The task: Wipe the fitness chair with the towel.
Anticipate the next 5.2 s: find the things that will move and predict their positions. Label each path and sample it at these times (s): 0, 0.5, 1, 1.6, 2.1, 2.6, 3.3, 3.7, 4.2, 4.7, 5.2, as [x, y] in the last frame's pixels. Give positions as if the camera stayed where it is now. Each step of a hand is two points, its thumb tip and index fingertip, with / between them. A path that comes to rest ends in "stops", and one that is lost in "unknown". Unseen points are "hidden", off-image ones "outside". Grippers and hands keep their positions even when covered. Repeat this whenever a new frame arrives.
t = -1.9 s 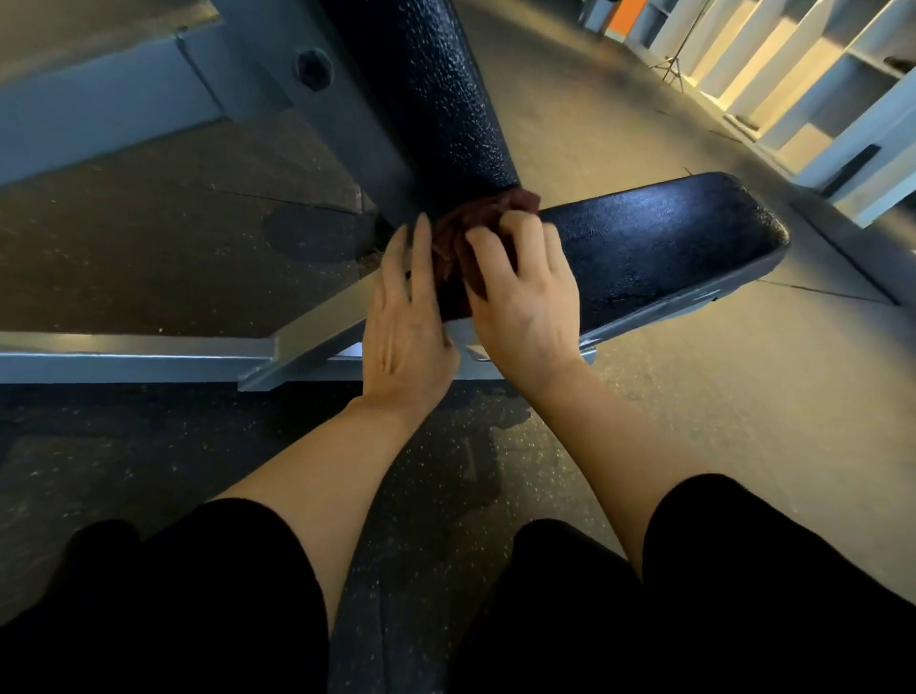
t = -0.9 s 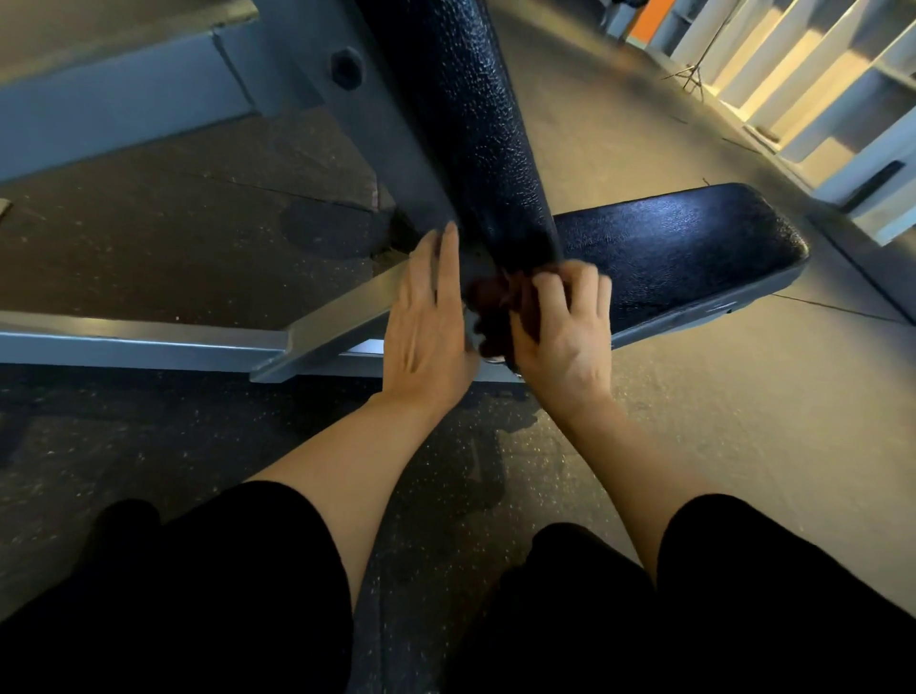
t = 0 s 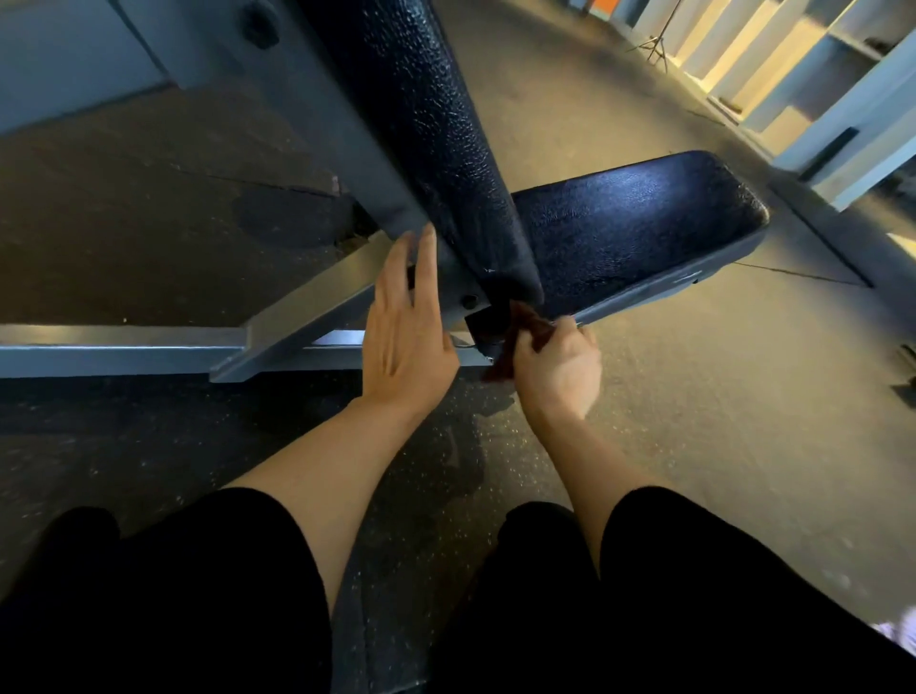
maroon towel: [515, 335] [520, 345] [502, 317] [519, 269] [524, 342] [458, 268] [425, 209] [501, 300] [493, 284] [527, 340] [532, 363]
left hand: [434, 328]/[426, 221] [464, 354]/[447, 260] [430, 340]/[443, 256] [458, 360]/[462, 270] [455, 364]/[469, 283] [402, 304]/[391, 221] [417, 280]/[382, 210] [416, 342]/[432, 248] [441, 362]/[462, 272] [473, 374]/[508, 299] [487, 399]/[514, 335]
right hand: [531, 326]/[550, 333] [533, 345]/[545, 341] [523, 306]/[529, 312] [511, 289]/[517, 280] [538, 345]/[542, 329] [479, 278]/[489, 263] [425, 221]/[445, 208] [509, 289]/[526, 299] [495, 290]/[504, 291] [542, 337]/[548, 331] [538, 365]/[541, 365]

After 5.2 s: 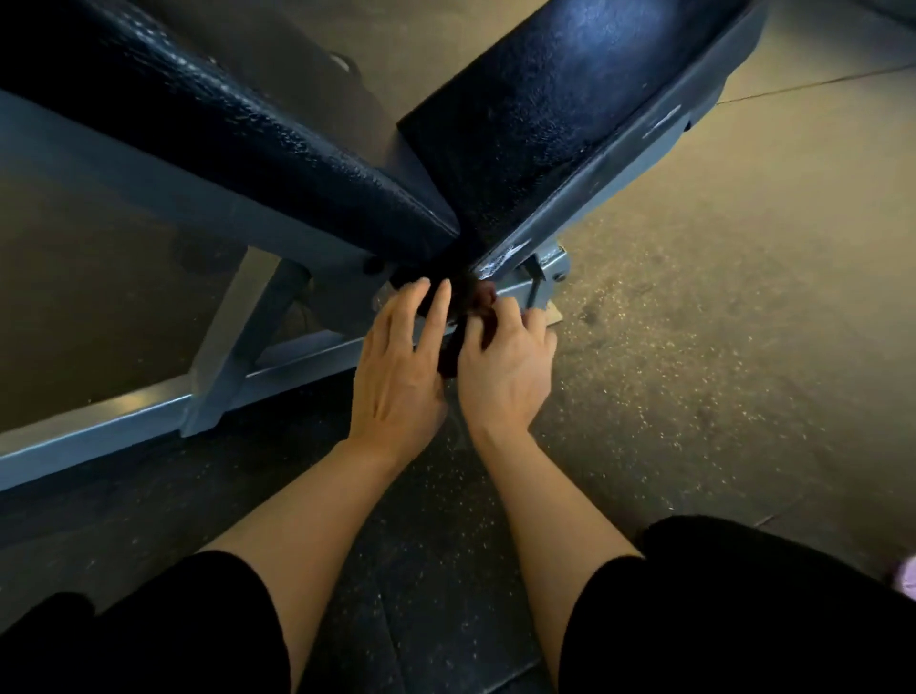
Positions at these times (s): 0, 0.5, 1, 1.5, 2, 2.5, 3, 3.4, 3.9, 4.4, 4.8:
maroon towel: [477, 312] [528, 250] [540, 238] [545, 233] [509, 265] [477, 306] [477, 301] [476, 307] [473, 307] [467, 307] [533, 248]
left hand: [437, 374]/[434, 286] [423, 354]/[449, 266] [431, 329]/[465, 257] [463, 301]/[491, 230] [474, 298]/[494, 233] [399, 322]/[443, 269] [403, 325]/[442, 270] [417, 320]/[444, 270] [432, 322]/[446, 271] [429, 326]/[445, 270] [399, 324]/[437, 269]
right hand: [483, 313]/[492, 311] [498, 268]/[534, 244] [511, 247]/[537, 234] [505, 256]/[537, 222] [477, 297]/[506, 252] [458, 333]/[480, 293] [464, 324]/[489, 286] [447, 331]/[474, 288] [442, 329]/[470, 285] [436, 326]/[460, 284] [491, 273]/[522, 241]

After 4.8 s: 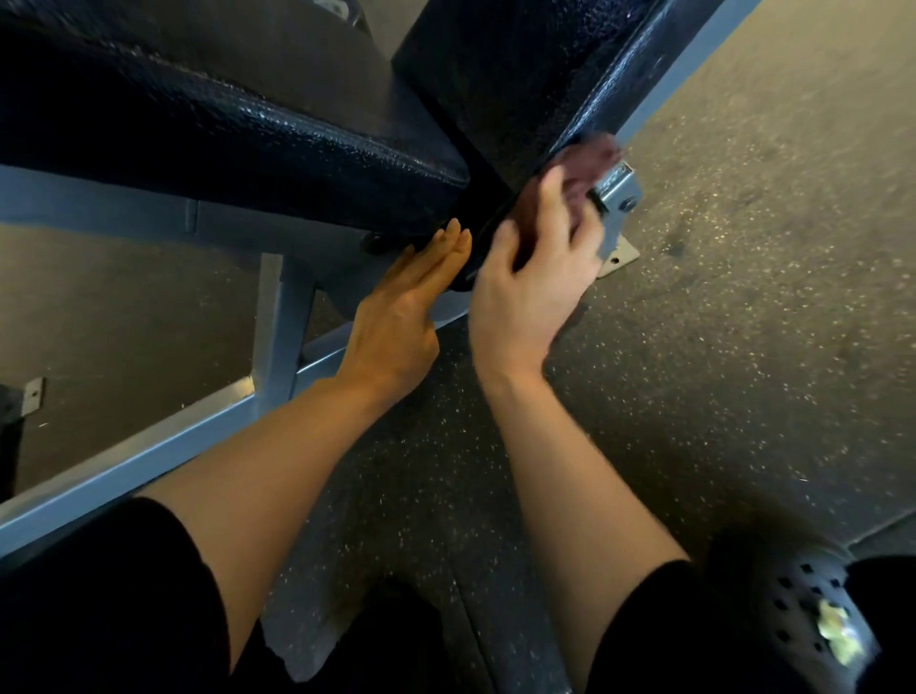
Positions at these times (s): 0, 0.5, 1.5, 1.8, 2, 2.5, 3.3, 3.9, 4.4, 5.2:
maroon towel: [568, 179] [622, 127] [684, 63] [551, 205] [506, 259] [517, 223] [496, 267] outside [676, 29] outside
left hand: [421, 303]/[452, 231] [451, 269]/[475, 201] [450, 295]/[475, 211] [416, 333]/[441, 257] [398, 350]/[424, 275] [403, 345]/[423, 277] [411, 334]/[429, 276] [507, 233]/[524, 135] [555, 139]/[579, 43] outside
right hand: [516, 224]/[553, 172] [556, 179]/[605, 117] [614, 120]/[680, 45] [488, 258]/[512, 194] [459, 303]/[472, 250] [480, 245]/[510, 206] [474, 280]/[492, 251] [650, 52]/[686, 14] [648, 36]/[673, 6] outside

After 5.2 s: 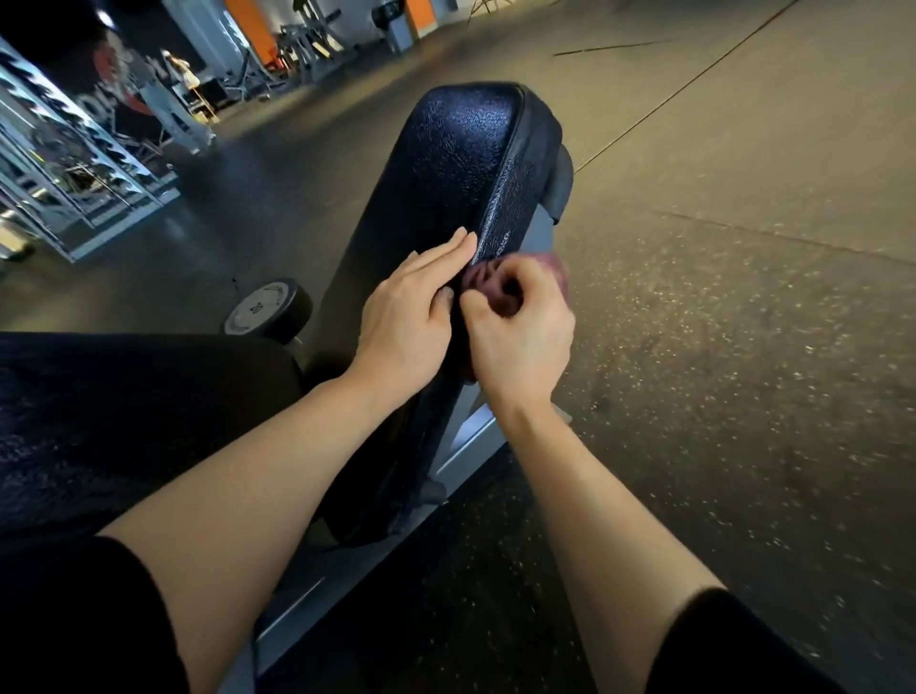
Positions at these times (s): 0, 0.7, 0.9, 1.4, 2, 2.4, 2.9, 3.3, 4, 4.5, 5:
maroon towel: [510, 283] [548, 229] [503, 307] [512, 308] [499, 308] [483, 314] [482, 350] [492, 300] [508, 236] [519, 346] [512, 233]
left hand: [434, 293]/[468, 229] [427, 362]/[429, 292] [433, 362]/[429, 295] [435, 396]/[423, 319] [433, 404]/[426, 319] [434, 407]/[425, 319] stops
right hand: [475, 289]/[485, 278] [508, 249]/[525, 220] [482, 344]/[488, 301] [480, 349]/[480, 295] [492, 334]/[469, 296] [474, 342]/[464, 300] [482, 364]/[458, 343] [475, 351]/[462, 305] [491, 306]/[485, 266] [526, 337]/[526, 303] [492, 279]/[494, 236]

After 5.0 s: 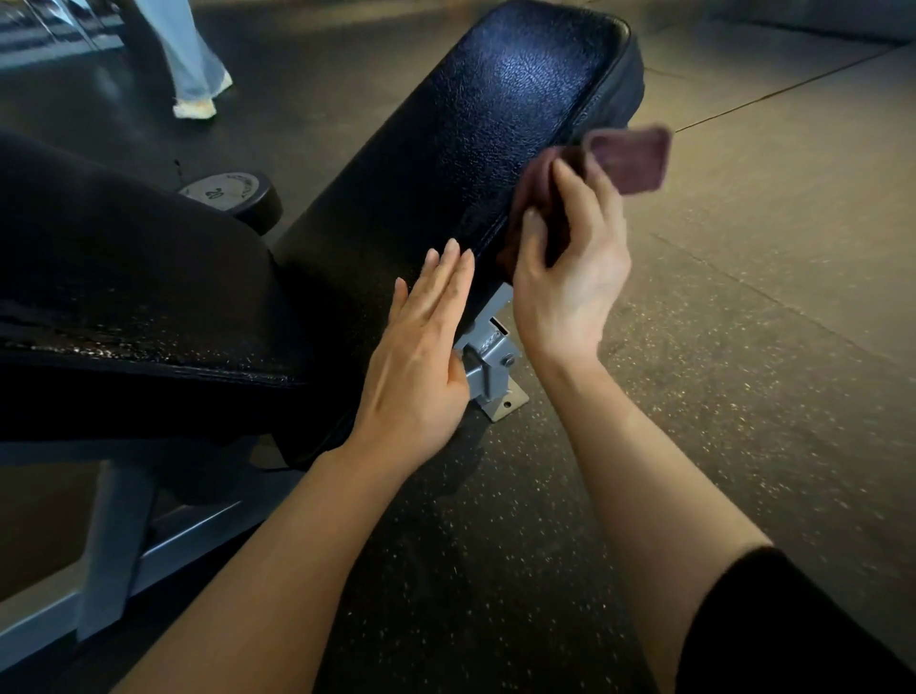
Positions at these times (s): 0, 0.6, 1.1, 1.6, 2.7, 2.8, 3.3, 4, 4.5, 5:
maroon towel: [582, 176] [462, 321] [432, 364] [396, 422] [344, 474] [364, 443] [373, 479] [441, 315] [507, 235] [573, 165]
left hand: [441, 346]/[457, 242] [368, 462]/[363, 363] [384, 490]/[350, 389] [358, 499]/[334, 408] [291, 536]/[286, 452] [291, 533]/[287, 446] [311, 522]/[314, 437] [359, 466]/[361, 378] [384, 448]/[382, 353] [440, 343]/[444, 247]
right hand: [545, 220]/[561, 175] [470, 322]/[482, 301] [390, 397]/[412, 350] [388, 453]/[402, 400] [353, 497]/[354, 450] [369, 471]/[374, 424] [373, 484]/[372, 451] [460, 323]/[449, 289] [481, 300]/[467, 260] [570, 172]/[559, 140]

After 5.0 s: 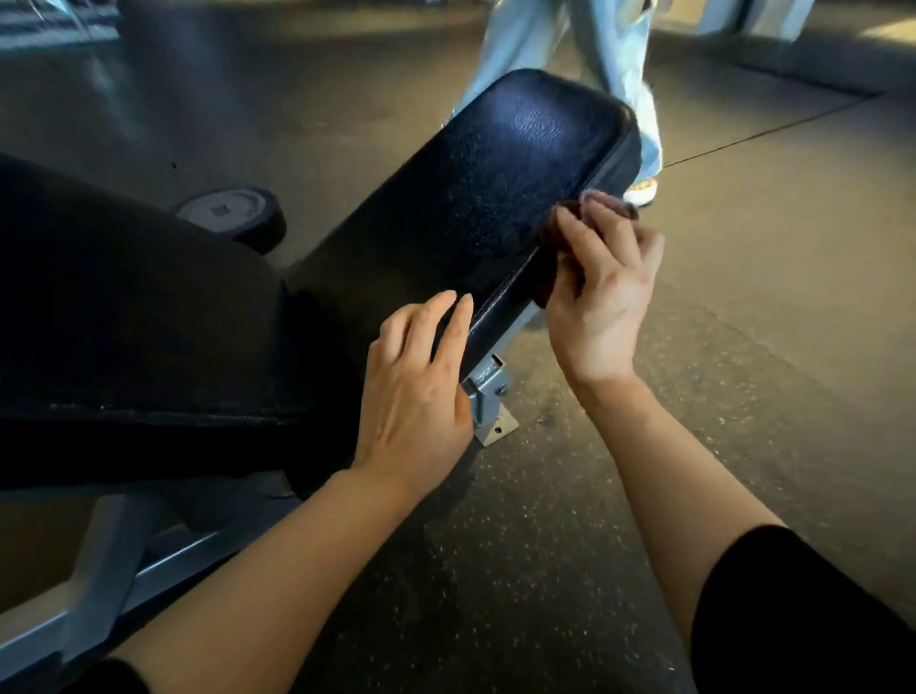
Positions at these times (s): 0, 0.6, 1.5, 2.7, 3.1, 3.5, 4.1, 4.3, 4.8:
maroon towel: [577, 233] [640, 202] [651, 185] [632, 111] [616, 102] [619, 117] [603, 90] [654, 115] [568, 87]
left hand: [448, 386]/[457, 299] [546, 271]/[564, 203] [562, 212]/[589, 169] [613, 126]/[578, 99] [609, 145]/[575, 110] [609, 130]/[552, 93] [610, 128]/[562, 84] [612, 123]/[561, 80] [582, 112]/[531, 69]
right hand: [574, 240]/[565, 210] [656, 196]/[648, 161] [632, 222]/[646, 173] [654, 121]/[618, 110] [647, 119]/[603, 99] [653, 125]/[603, 112] [626, 110]/[590, 91] [666, 118]/[644, 105] [585, 98]/[549, 78]

